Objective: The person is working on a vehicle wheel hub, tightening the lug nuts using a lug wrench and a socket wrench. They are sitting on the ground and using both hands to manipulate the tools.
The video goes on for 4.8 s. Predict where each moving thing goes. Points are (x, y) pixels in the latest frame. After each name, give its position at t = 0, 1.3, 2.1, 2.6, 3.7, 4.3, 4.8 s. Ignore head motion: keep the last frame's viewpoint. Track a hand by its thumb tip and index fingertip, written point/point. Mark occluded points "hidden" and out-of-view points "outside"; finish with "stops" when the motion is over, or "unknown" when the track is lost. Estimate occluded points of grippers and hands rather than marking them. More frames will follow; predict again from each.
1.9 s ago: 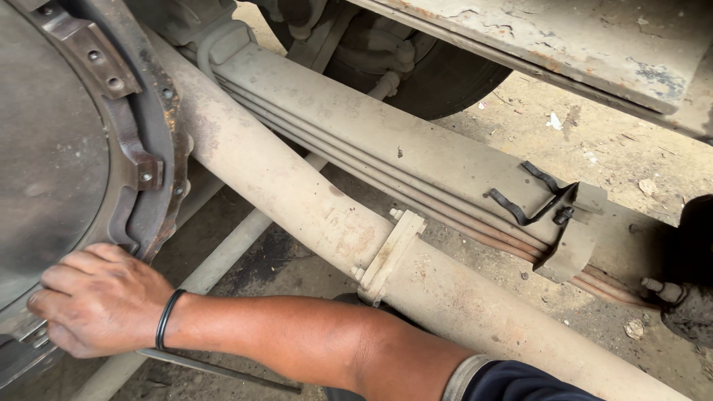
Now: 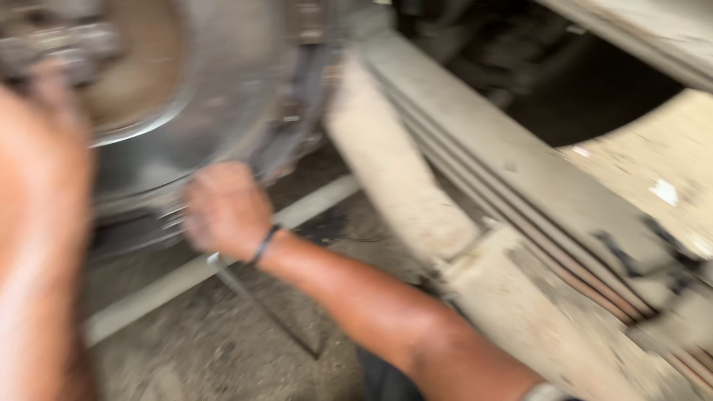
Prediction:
left hand: (59, 95)/(27, 97) (34, 87)/outside (31, 90)/(8, 83) (32, 84)/(5, 74) (31, 74)/(16, 82) (26, 71)/(23, 81) (36, 61)/(46, 86)
right hand: (191, 216)/(190, 201) (195, 200)/(194, 189) (194, 200)/(192, 188) (199, 196)/(197, 186) (198, 201)/(197, 194) (198, 201)/(199, 195) (193, 202)/(193, 193)

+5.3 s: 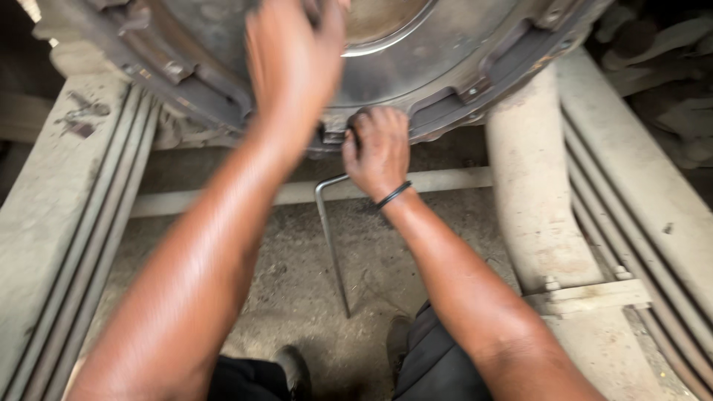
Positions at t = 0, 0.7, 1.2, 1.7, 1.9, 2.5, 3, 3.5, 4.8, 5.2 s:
L-shaped steel wrench handle: (332, 245) (327, 238) (353, 221) (377, 205) (376, 202) (365, 199) (356, 192) (350, 202) (366, 187) (365, 187)
black bucket of tools: hidden hidden outside outside outside (170, 369) (185, 346) stops
steel T-handle wrench: hidden hidden outside outside outside outside outside outside (124, 392) outside
left hand: (341, 23)/(318, 51) (211, 264)/(202, 269) outside outside outside (218, 262)/(219, 255) (255, 353)/(248, 357) (249, 347)/(232, 343) (263, 332)/(263, 328) (266, 321)/(266, 313)
right hand: (347, 123)/(353, 115) (325, 218)/(321, 190) unknown

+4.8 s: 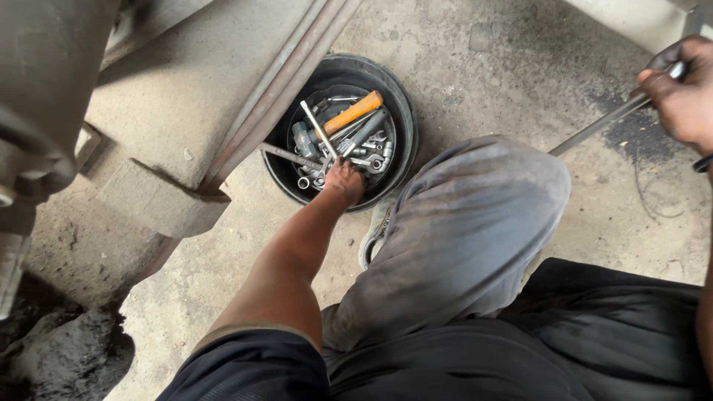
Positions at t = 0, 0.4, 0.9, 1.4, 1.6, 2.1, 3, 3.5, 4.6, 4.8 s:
L-shaped steel wrench handle: (602, 124) (600, 122) (605, 132) (592, 142) (575, 161) (567, 187) (673, 160) outside outside outside
chrome socket: hidden hidden hidden hidden hidden hidden (656, 5) outside hidden hidden
steel T-handle wrench: (320, 130) (319, 134) (327, 126) (356, 131) (361, 132) (375, 134) hidden hidden hidden hidden
left hand: (358, 181)/(356, 176) (368, 174)/(370, 166) (347, 183)/(351, 179) (359, 170)/(355, 174) (354, 183)/(351, 186) (346, 172)/(337, 182) outside outside outside outside
right hand: (647, 76)/(655, 80) (647, 78)/(653, 82) (658, 82)/(656, 85) (639, 98)/(644, 102) (613, 121)/(623, 121) (596, 156)/(612, 120) (710, 76)/(672, 114) outside unknown

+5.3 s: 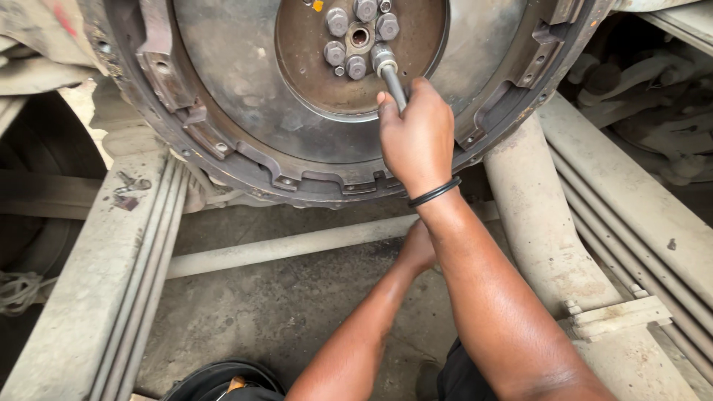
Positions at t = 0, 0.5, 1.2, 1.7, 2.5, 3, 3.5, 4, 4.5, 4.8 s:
L-shaped steel wrench handle: (398, 95) (385, 179) (349, 186) (362, 82) (288, 155) (379, 184) (357, 166) (360, 190) (345, 66) (312, 165)
chrome socket: (383, 58) (381, 52) (383, 61) (347, 41) (337, 26) (337, 34) (334, 30) (339, 44) (328, 41) (344, 34)
left hand: (462, 229)/(452, 209) (386, 249)/(377, 247) (298, 259)/(285, 263) (441, 238)/(436, 226) (243, 231)/(237, 236) (401, 231)/(387, 226) (359, 238)/(354, 235) (372, 245)/(360, 237) (431, 222)/(424, 214) (287, 230)/(277, 238)
right hand: (382, 96)/(403, 107) (374, 91)/(386, 106) (384, 91)/(386, 102) (340, 84)/(365, 83) (328, 53)/(331, 67) (335, 73)/(355, 78) (329, 69)/(348, 67) (336, 78)/(351, 88) (322, 78)/(347, 61) (330, 55)/(342, 65)

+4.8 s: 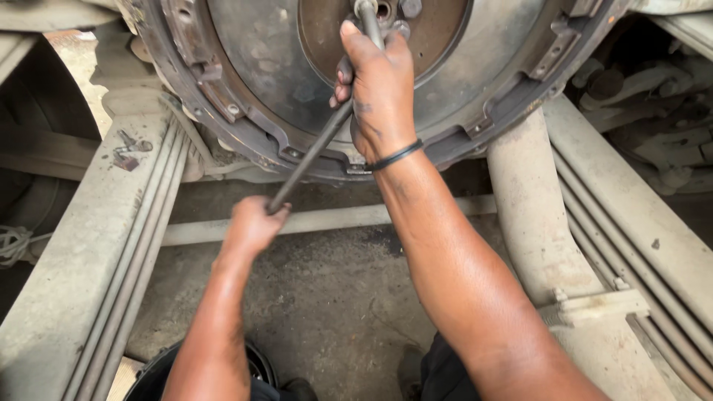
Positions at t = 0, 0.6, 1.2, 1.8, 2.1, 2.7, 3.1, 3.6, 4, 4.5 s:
L-shaped steel wrench handle: (321, 143) (373, 63) (358, 41) (365, 44) (366, 41) (377, 78) (352, 76) (313, 155) (368, 79) (358, 73)
chrome socket: (364, 6) (355, 11) outside outside (354, 1) (359, 1) (348, 23) (366, 22) (359, 27) (348, 25)
left hand: (291, 209)/(281, 217) (410, 210)/(399, 218) (463, 197)/(449, 172) (438, 205)/(439, 195) (437, 209)/(437, 211) (432, 204)/(420, 192) (472, 197)/(455, 185) (263, 220)/(256, 223) (388, 216)/(382, 214) (462, 197)/(451, 192)
right hand: (349, 27)/(360, 38) (355, 48)/(374, 49) (339, 48)/(367, 26) (341, 50)/(372, 40) (338, 48)/(367, 27) (349, 65)/(371, 47) (346, 83)/(367, 64) (350, 72)/(362, 71) (351, 68)/(372, 69) (351, 79)/(366, 54)

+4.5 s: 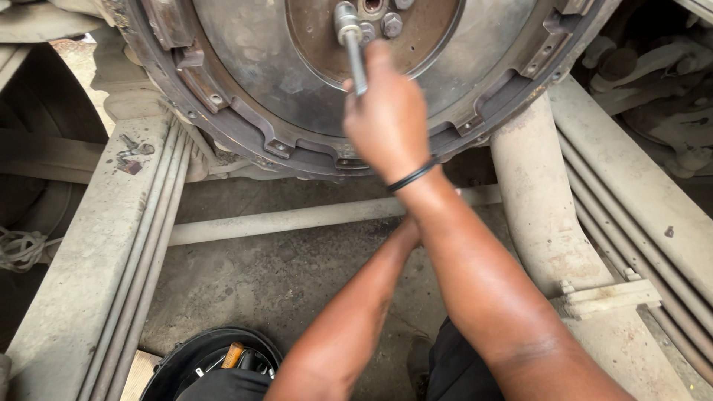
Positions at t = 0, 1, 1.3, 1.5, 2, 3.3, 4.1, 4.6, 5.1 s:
L-shaped steel wrench handle: (358, 71) (341, 170) (325, 165) (328, 176) (374, 89) (367, 83) (377, 90) (400, 74) (398, 35)
chrome socket: (346, 22) (347, 17) (352, 15) (341, 18) (369, 43) (366, 36) (367, 32) (391, 4) outside
left hand: (462, 198)/(450, 192) (345, 214)/(333, 230) (317, 215)/(301, 227) (328, 220)/(316, 225) (450, 211)/(443, 210) (425, 221)/(419, 229) (392, 235)/(390, 236) (435, 215)/(424, 201) (475, 208)/(467, 200)
right hand: (349, 78)/(364, 53) (333, 68)/(352, 62) (334, 60)/(351, 63) (339, 56)/(346, 63) (364, 93)/(388, 81) (358, 89)/(380, 71) (357, 86)/(376, 78) (386, 66)/(406, 54) (389, 32)/(416, 22)

